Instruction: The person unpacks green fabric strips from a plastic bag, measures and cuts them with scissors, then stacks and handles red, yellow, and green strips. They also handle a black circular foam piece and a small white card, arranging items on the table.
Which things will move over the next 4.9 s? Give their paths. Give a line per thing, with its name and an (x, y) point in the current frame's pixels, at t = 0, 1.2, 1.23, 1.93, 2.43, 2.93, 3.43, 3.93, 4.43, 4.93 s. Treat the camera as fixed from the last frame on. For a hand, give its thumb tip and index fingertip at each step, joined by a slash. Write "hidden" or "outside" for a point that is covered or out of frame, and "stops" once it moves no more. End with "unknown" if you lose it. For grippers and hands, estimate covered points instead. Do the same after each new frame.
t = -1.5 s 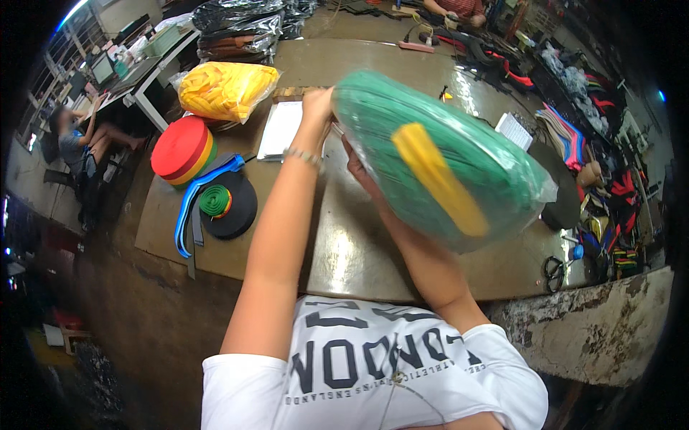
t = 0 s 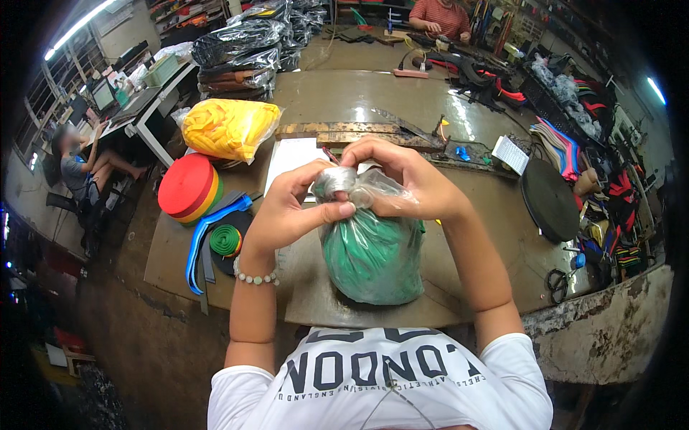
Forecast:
plastic bag of green fabric strips: (372, 247) (399, 280) (399, 280) (369, 267) (333, 149) (234, 89) stops
small roll of red-yellow-green webbing: (225, 240) (225, 240) (225, 240) (225, 240) (225, 240) (225, 240) (377, 226) (430, 204) (428, 201) (415, 224)
left hand: (351, 214)/(345, 193) (364, 245)/(365, 223) (365, 245)/(364, 220) (343, 243)/(301, 201) (288, 91)/(243, 65) (210, 165)/(190, 137) (367, 232)/(363, 201) (422, 225)/(423, 183) (401, 185)/(422, 188) (418, 248)/(420, 218)
right hand: (369, 202)/(343, 161) (369, 192)/(367, 188) (368, 186)/(367, 182) (434, 296)/(449, 267) (431, 274)/(430, 255) (426, 275)/(418, 267) (394, 264)/(396, 227) (420, 248)/(444, 189) (428, 210)/(431, 187) (427, 246)/(424, 228)

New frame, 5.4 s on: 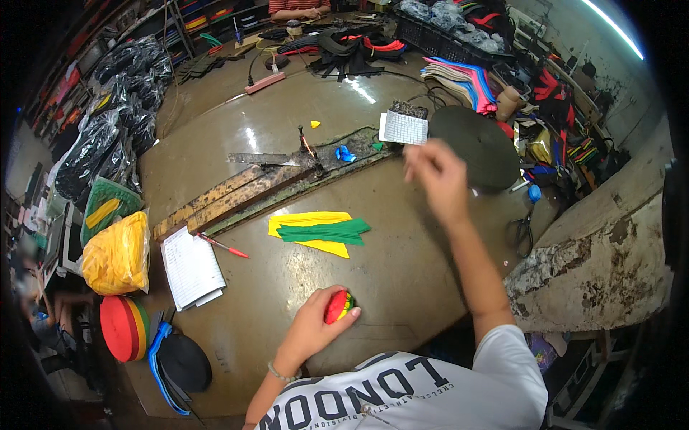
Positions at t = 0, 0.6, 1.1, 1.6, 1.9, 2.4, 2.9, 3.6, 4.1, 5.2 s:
small roll of red-yellow-green webbing: (339, 307) (329, 297) (329, 300) (351, 300) (433, 250) (423, 225) (413, 250) (407, 246) (406, 250) (400, 249)
left hand: (357, 314)/(344, 293) (347, 317)/(342, 283) (345, 310)/(341, 290) (331, 283)/(334, 275) (322, 254)/(323, 248) (349, 276)/(351, 269) (338, 222)/(337, 221) (304, 144)/(305, 148) (304, 149)/(305, 153) (301, 136)/(305, 139)
right hand: (406, 163)/(404, 164) (401, 102)/(400, 99) (409, 109)/(397, 100) (346, 324)/(339, 273) (418, 256)/(437, 229) (411, 234)/(427, 221) (351, 221)/(350, 221) (312, 138)/(315, 141) (314, 143)/(315, 148) (307, 126)/(296, 122)

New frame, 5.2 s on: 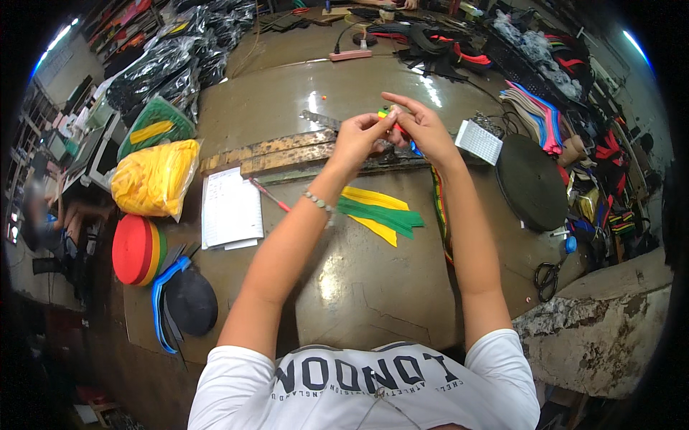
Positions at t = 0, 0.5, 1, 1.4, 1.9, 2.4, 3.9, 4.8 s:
small roll of red-yellow-green webbing: (449, 254) (454, 240) (452, 234) (451, 235) (455, 219) (431, 203) (435, 194) (398, 186)
bunch of cut red-yellow-green strips: hidden hidden hidden hidden (331, 133) (357, 136) (336, 137) (356, 139)
left hand: (387, 116)/(387, 120) (333, 122)/(317, 126) (327, 121)/(310, 128) (328, 121)/(312, 128) (322, 122)/(309, 123) (325, 119)/(309, 121) (317, 124)/(310, 116) (326, 120)/(309, 116)
right hand: (397, 108)/(385, 101) (398, 125)/(403, 132) (403, 124)/(408, 132) (408, 139)/(413, 147) (329, 119)/(332, 119) (386, 108)/(397, 111) (336, 122)/(340, 127) (406, 143)/(412, 152)

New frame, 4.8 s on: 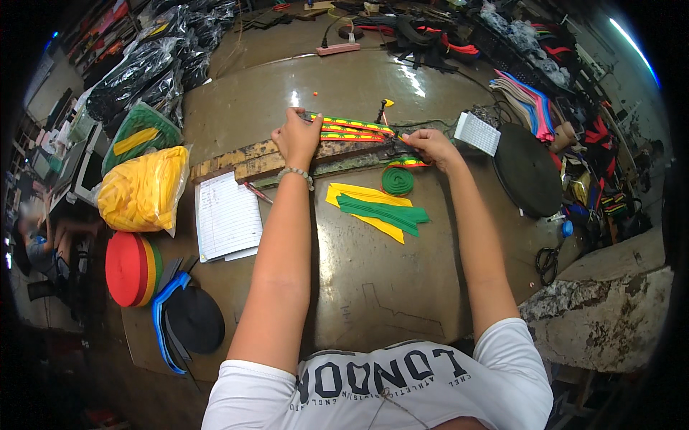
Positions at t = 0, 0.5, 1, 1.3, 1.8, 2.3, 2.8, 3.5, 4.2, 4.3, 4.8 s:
small roll of red-yellow-green webbing: (397, 181) (393, 183) (391, 178) (387, 180) (386, 180) (427, 161) (472, 222) (362, 252) (358, 300) (363, 317) (379, 297)
bunch of cut red-yellow-green strips: (351, 134) (339, 135) (341, 135) (350, 135) (348, 131) (347, 140) (378, 199) (367, 206) stops
left hand: (320, 117)/(301, 113) (313, 127)/(302, 114) (319, 118)/(294, 106) (318, 118)/(295, 106) (314, 122)/(297, 109) (338, 156)/(339, 139) (356, 206)/(363, 190) (360, 262)/(350, 228) (344, 284)/(353, 280) (349, 295)/(364, 296) (382, 316)/(372, 293)
right hand: (403, 137)/(409, 146) (330, 106)/(333, 106) (342, 115)/(352, 112) (404, 118)/(412, 125) (415, 133)/(426, 144) (419, 173)/(439, 161) (464, 234)/(481, 212) (477, 249)/(478, 235) (362, 322)/(367, 289) (373, 324)/(380, 299) (384, 283)/(392, 281)

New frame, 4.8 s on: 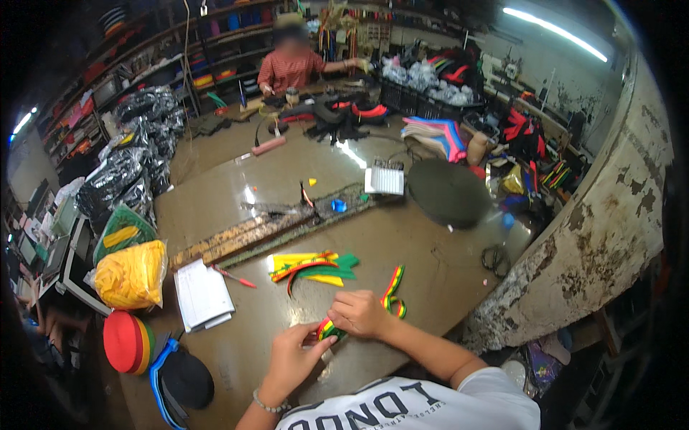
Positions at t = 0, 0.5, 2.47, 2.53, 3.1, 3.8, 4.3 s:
small roll of red-yellow-green webbing: (329, 329) (336, 324) (384, 316) (381, 319) (344, 340) (327, 336) (325, 329)
left hand: (335, 342)/(321, 326) (337, 337)/(326, 328) (395, 326)/(373, 325) (395, 331)/(373, 328) (358, 347)/(342, 339) (329, 345)/(321, 332) (324, 341)/(321, 330)
right hand: (331, 317)/(339, 316) (344, 300)/(333, 314) (393, 289)/(384, 301) (389, 297)/(384, 307) (347, 323)/(353, 323) (323, 336)/(330, 323) (332, 322)/(334, 321)

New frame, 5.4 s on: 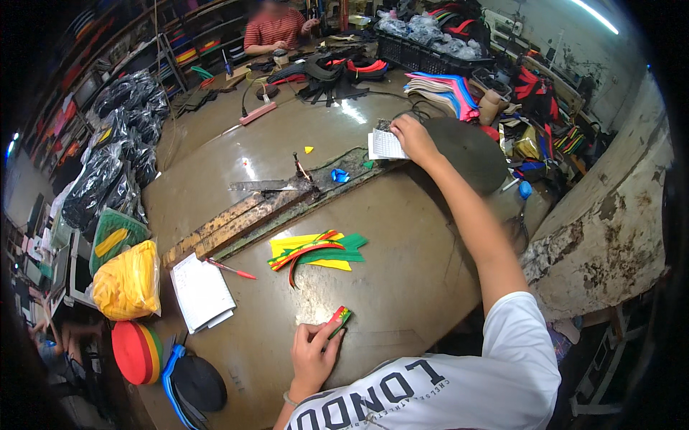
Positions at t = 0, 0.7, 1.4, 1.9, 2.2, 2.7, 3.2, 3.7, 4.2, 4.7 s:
small roll of red-yellow-green webbing: (338, 321) (324, 333) (335, 329) (332, 333) stops
right hand: (392, 130)/(393, 128) (388, 216)/(383, 219) (396, 124)/(397, 122) (397, 121)/(396, 118) (392, 132)/(390, 129) (394, 136)/(390, 130) (396, 147)/(385, 139) (390, 133)/(389, 129) (393, 135)/(391, 132) (405, 113)/(405, 112)

